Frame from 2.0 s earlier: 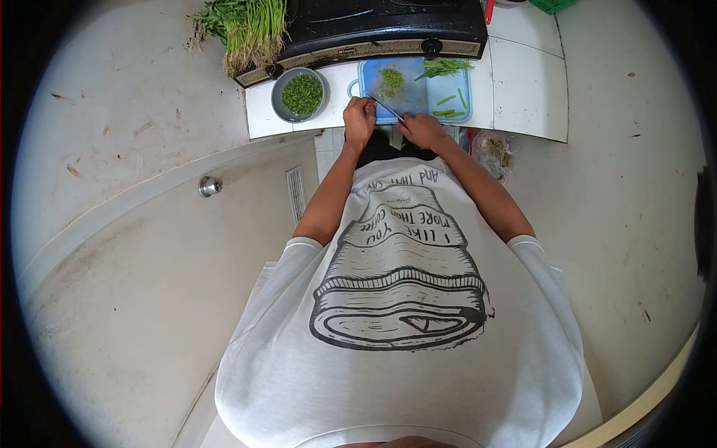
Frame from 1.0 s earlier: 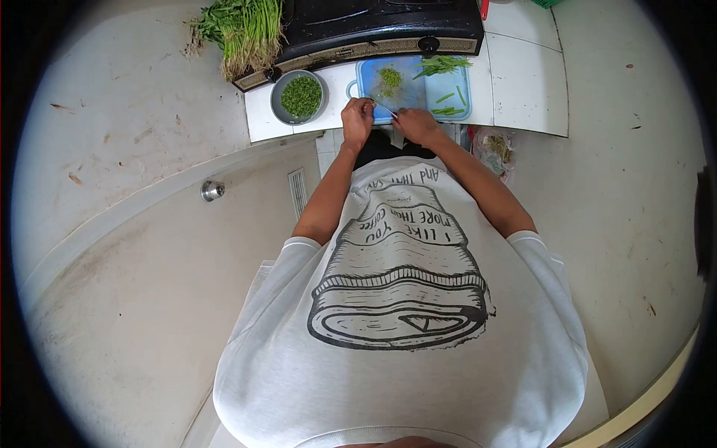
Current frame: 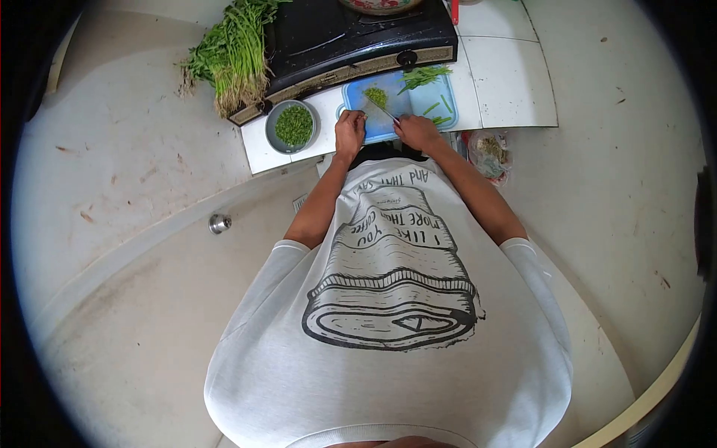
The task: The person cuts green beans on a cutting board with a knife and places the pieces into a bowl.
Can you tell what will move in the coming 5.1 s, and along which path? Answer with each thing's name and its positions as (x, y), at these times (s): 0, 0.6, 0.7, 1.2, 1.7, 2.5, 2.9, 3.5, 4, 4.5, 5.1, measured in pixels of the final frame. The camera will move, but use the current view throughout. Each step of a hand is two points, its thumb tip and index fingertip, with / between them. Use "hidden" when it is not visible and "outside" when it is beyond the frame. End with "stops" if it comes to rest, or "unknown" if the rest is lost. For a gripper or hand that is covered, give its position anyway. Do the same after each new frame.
kitchen knife with red handle: (383, 111) (373, 122) (371, 123) (382, 115) (376, 119) (373, 114) (374, 116) (376, 118) (372, 114) (373, 116) (375, 121)
right hand: (394, 127)/(405, 129) (382, 138)/(394, 138) (380, 139)/(393, 139) (386, 131)/(399, 132) (377, 137)/(392, 139) (372, 131)/(389, 136) (374, 133)/(390, 139) (376, 135)/(393, 140) (370, 131)/(387, 135) (373, 132)/(389, 140) (376, 137)/(391, 145)

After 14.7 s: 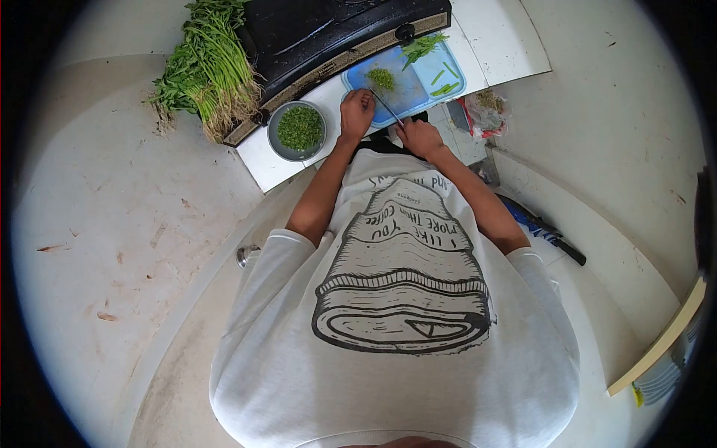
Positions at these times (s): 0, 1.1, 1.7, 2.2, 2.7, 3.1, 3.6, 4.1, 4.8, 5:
right hand: (396, 127)/(409, 131) (401, 132)/(414, 133) (388, 121)/(400, 122) (389, 120)/(402, 123) (391, 123)/(404, 126) (395, 128)/(407, 130) (397, 129)/(408, 131) (396, 128)/(407, 130) (394, 125)/(405, 127) (385, 117)/(398, 120)

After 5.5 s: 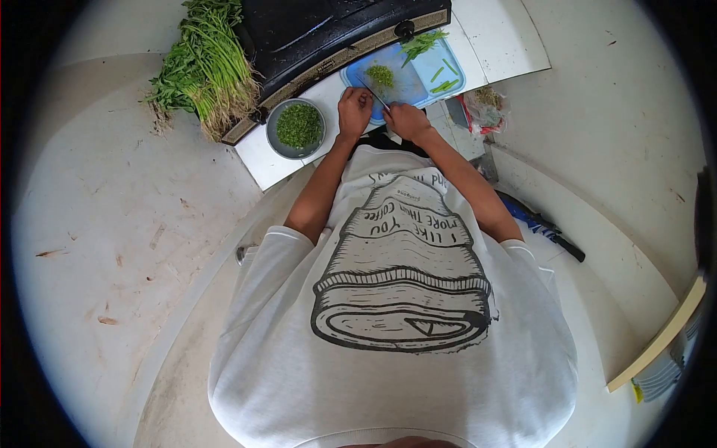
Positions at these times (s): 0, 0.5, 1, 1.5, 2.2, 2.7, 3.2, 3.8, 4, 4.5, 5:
kitchen knife with red handle: (378, 95) (388, 107) (387, 108) (382, 102) (378, 101) (387, 110) (385, 107) (386, 108) (386, 109) (384, 106) (382, 104)
right hand: (383, 115)/(395, 117) (396, 127)/(408, 129) (395, 127)/(405, 127) (390, 120)/(401, 120) (385, 118)/(397, 119) (397, 128)/(407, 128) (392, 124)/(404, 123) (394, 127)/(405, 128) (393, 126)/(404, 127) stops

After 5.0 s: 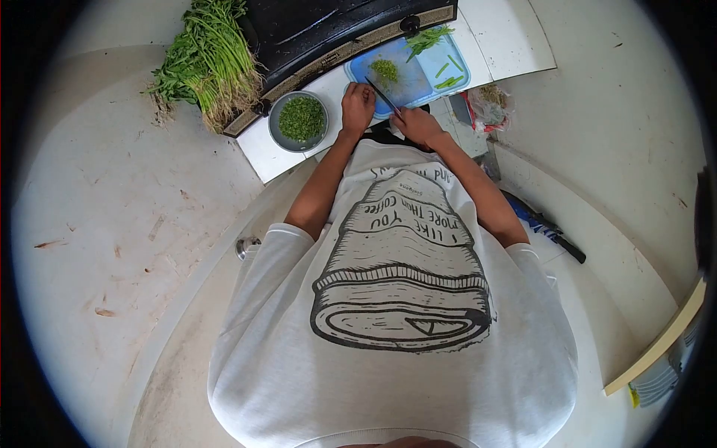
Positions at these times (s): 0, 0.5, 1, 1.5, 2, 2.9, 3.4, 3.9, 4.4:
kitchen knife with red handle: (385, 99) (385, 99) (396, 103) (392, 101) (395, 103) (404, 91) (421, 90) (455, 109) (497, 116)
left hand: (371, 92)/(371, 89) (372, 92)/(371, 90) (370, 95)/(371, 93) (371, 102)/(371, 98) (366, 103)/(366, 97) (393, 107)/(400, 82) (381, 91)/(384, 67) (423, 92)/(425, 80) (451, 72)/(451, 62)
right hand: (392, 118)/(403, 120) (393, 117)/(405, 121) (406, 123)/(417, 126) (402, 119)/(413, 118) (409, 118)/(421, 113) (419, 107)/(428, 101) (439, 112)/(452, 112) (459, 129)/(466, 134) (497, 132)/(499, 136)

